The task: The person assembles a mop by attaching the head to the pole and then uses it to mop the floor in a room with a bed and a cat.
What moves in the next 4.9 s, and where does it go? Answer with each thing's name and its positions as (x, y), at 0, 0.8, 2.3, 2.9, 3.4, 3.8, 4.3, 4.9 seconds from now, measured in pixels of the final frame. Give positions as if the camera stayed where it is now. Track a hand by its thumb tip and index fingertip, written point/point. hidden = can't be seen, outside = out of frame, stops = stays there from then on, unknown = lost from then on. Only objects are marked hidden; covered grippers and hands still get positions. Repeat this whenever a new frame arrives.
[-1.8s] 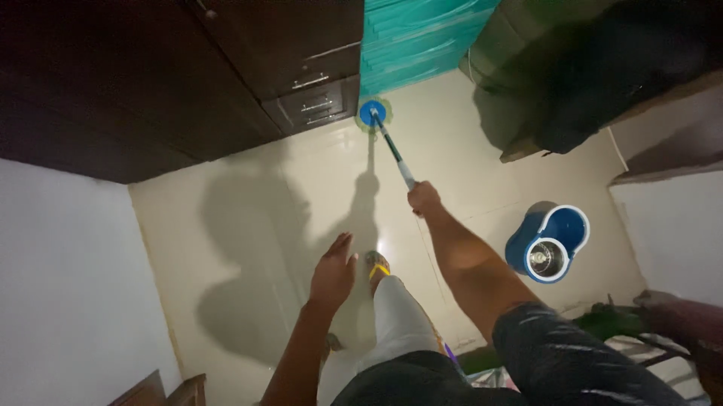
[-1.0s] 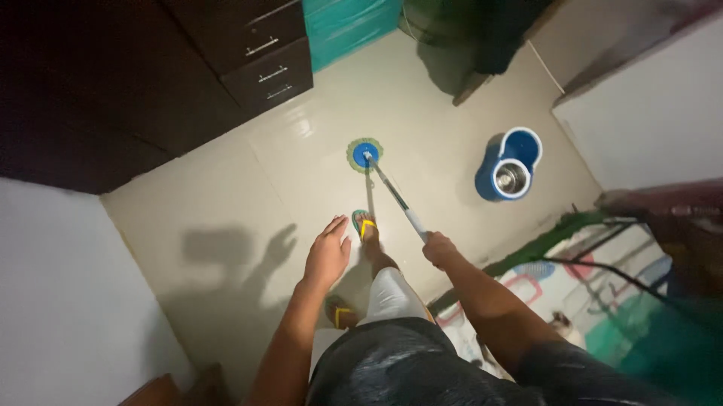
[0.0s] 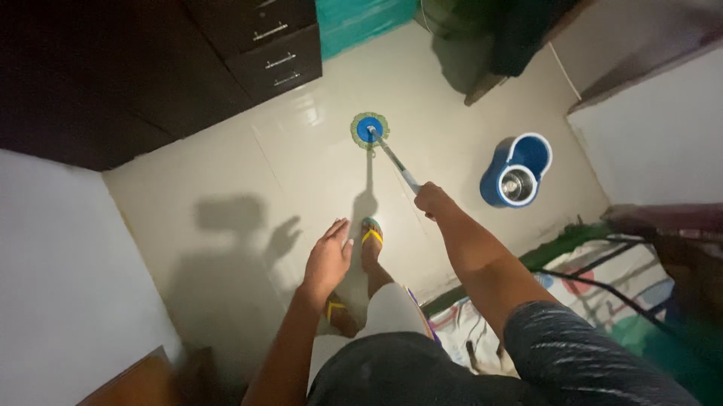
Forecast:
spin mop with round blue head and metal pole: (390, 153) (396, 219) (386, 214) (367, 145) (373, 192) (370, 228) (367, 163) (389, 175)
left hand: (349, 241)/(346, 223) (361, 263)/(361, 242) (351, 263)/(349, 243) (338, 238)/(334, 220) (339, 252)/(337, 232) (342, 268)/(339, 247) (336, 251)/(331, 232) (333, 255)/(330, 232)
right hand: (423, 197)/(425, 199) (434, 283)/(431, 272) (426, 278)/(423, 269) (399, 187)/(402, 190) (409, 245)/(408, 243) (406, 287)/(403, 281) (394, 207)/(397, 210) (429, 231)/(428, 226)

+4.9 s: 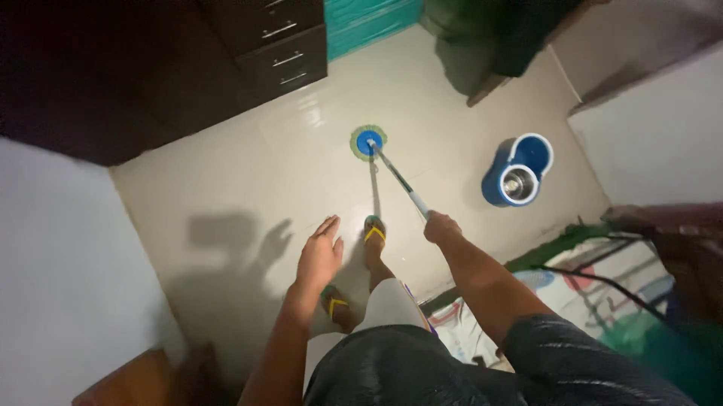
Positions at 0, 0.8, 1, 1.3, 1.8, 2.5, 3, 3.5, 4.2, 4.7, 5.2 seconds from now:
spin mop with round blue head and metal pole: (392, 168) (346, 249) (318, 240) (302, 214) (326, 245) (288, 221) (312, 230) (392, 208) (344, 214) (304, 162) (279, 125)
left hand: (339, 240)/(337, 218) (304, 276)/(299, 254) (295, 274)/(290, 252) (284, 271)/(276, 252) (285, 257)/(277, 237) (260, 274)/(250, 254) (276, 276)/(268, 255) (273, 281)/(266, 261) (285, 280)/(280, 260) (292, 240)/(285, 225) (282, 219)/(273, 206)
right hand: (431, 223)/(431, 218) (377, 305)/(379, 304) (358, 301)/(358, 294) (348, 258)/(349, 252) (391, 277)/(388, 273) (347, 243)/(341, 237) (385, 266)/(376, 253) (450, 257)/(447, 247) (381, 281)/(380, 275) (349, 208)/(346, 203) (320, 155)/(326, 155)

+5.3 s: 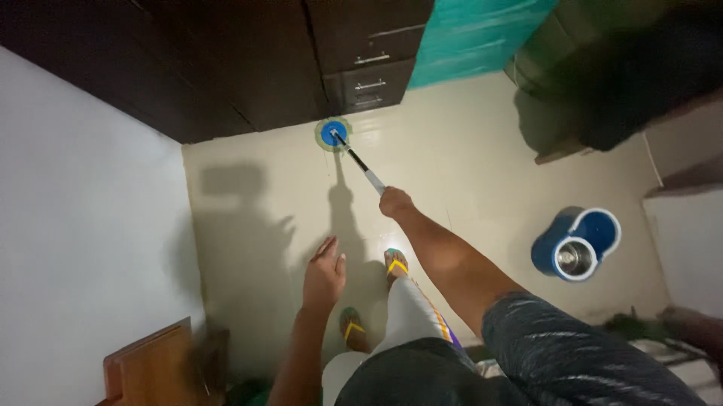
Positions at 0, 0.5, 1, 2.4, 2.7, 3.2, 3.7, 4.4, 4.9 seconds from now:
spin mop with round blue head and metal pole: (354, 156) (369, 220) (355, 183) (416, 219) (428, 187) (442, 110) (438, 158) (424, 198) (415, 155)
left hand: (340, 256)/(335, 239) (341, 286)/(337, 266) (339, 266)/(333, 249) (353, 281)/(352, 259) (372, 260)/(369, 241) (392, 207)/(388, 190) (399, 220)/(397, 202) (373, 263)/(370, 245) (368, 246)/(362, 228)
right hand: (386, 198)/(387, 196) (406, 293)/(405, 288) (385, 232)/(385, 219) (437, 283)/(435, 271) (439, 239)/(438, 231) (462, 154)/(459, 149) (464, 218)/(462, 209) (441, 257)/(445, 252) (427, 215)/(429, 209)

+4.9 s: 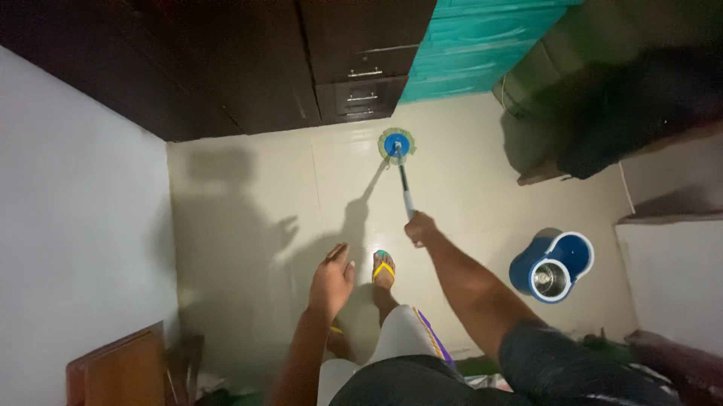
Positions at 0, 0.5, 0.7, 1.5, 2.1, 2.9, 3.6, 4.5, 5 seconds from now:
spin mop with round blue head and metal pole: (402, 171) (344, 189) (345, 200) (398, 179) (423, 201) (366, 245) (410, 257) (426, 244) (391, 278)
left hand: (350, 263)/(345, 244) (325, 284)/(320, 265) (322, 292)/(318, 274) (362, 257)/(358, 237) (363, 266)/(361, 245) (336, 326)/(335, 301) (364, 316)/(367, 294) (381, 310)/(381, 289) (350, 330)/(353, 307)
right hand: (410, 231)/(413, 226) (367, 248)/(368, 234) (375, 257)/(379, 241) (443, 228)/(440, 221) (441, 271)/(441, 264) (407, 303)/(408, 293) (401, 327)/(403, 317) (429, 317)/(436, 304) (395, 356)/(404, 342)

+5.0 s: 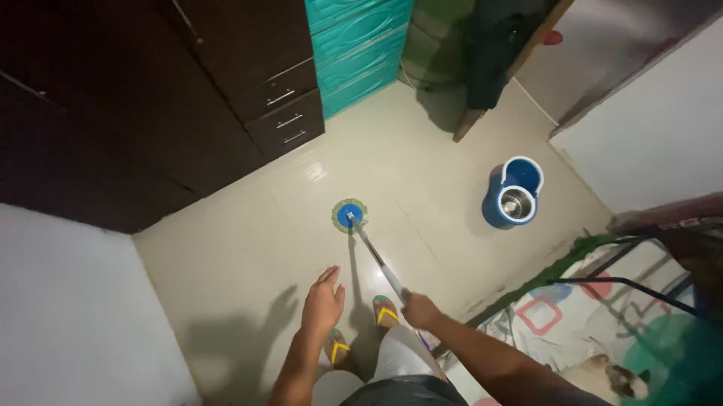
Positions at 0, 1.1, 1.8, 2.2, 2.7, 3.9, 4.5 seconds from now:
spin mop with round blue head and metal pole: (369, 246) (331, 262) (358, 293) (392, 260) (410, 253) (449, 182) (480, 156)
left hand: (340, 286)/(337, 268) (323, 310)/(318, 291) (336, 307)/(332, 286) (340, 300)/(337, 281) (337, 295)/(336, 275) (435, 226)/(448, 198) (473, 153)/(484, 146)
right hand: (401, 310)/(405, 296) (372, 328)/(369, 298) (417, 357)/(413, 332) (441, 313)/(443, 312) (430, 305)/(433, 298) (461, 227)/(462, 218) (483, 178)/(477, 176)

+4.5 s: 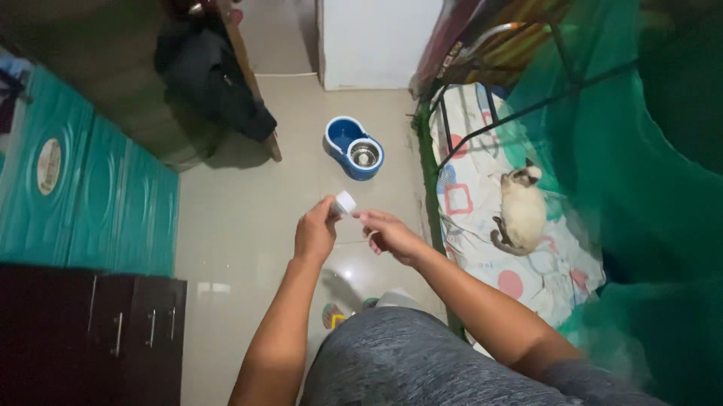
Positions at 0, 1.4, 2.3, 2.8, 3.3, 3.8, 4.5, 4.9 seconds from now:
spin mop with round blue head and metal pole: (341, 208) (374, 168) (388, 145) (384, 140) (368, 152) (343, 121) (360, 6) outside
left hand: (336, 213)/(335, 202) (371, 194)/(365, 192) (377, 195)/(363, 175) (372, 226)/(341, 190) (341, 144)/(327, 112) (348, 28)/(336, 24) (365, 10)/outside (358, 2)/outside
right hand: (363, 219)/(353, 216) (377, 150)/(376, 146) (380, 159)/(381, 154) (377, 155)/(377, 151) (357, 170)/(360, 169) (340, 163)/(342, 155) (377, 0)/outside outside

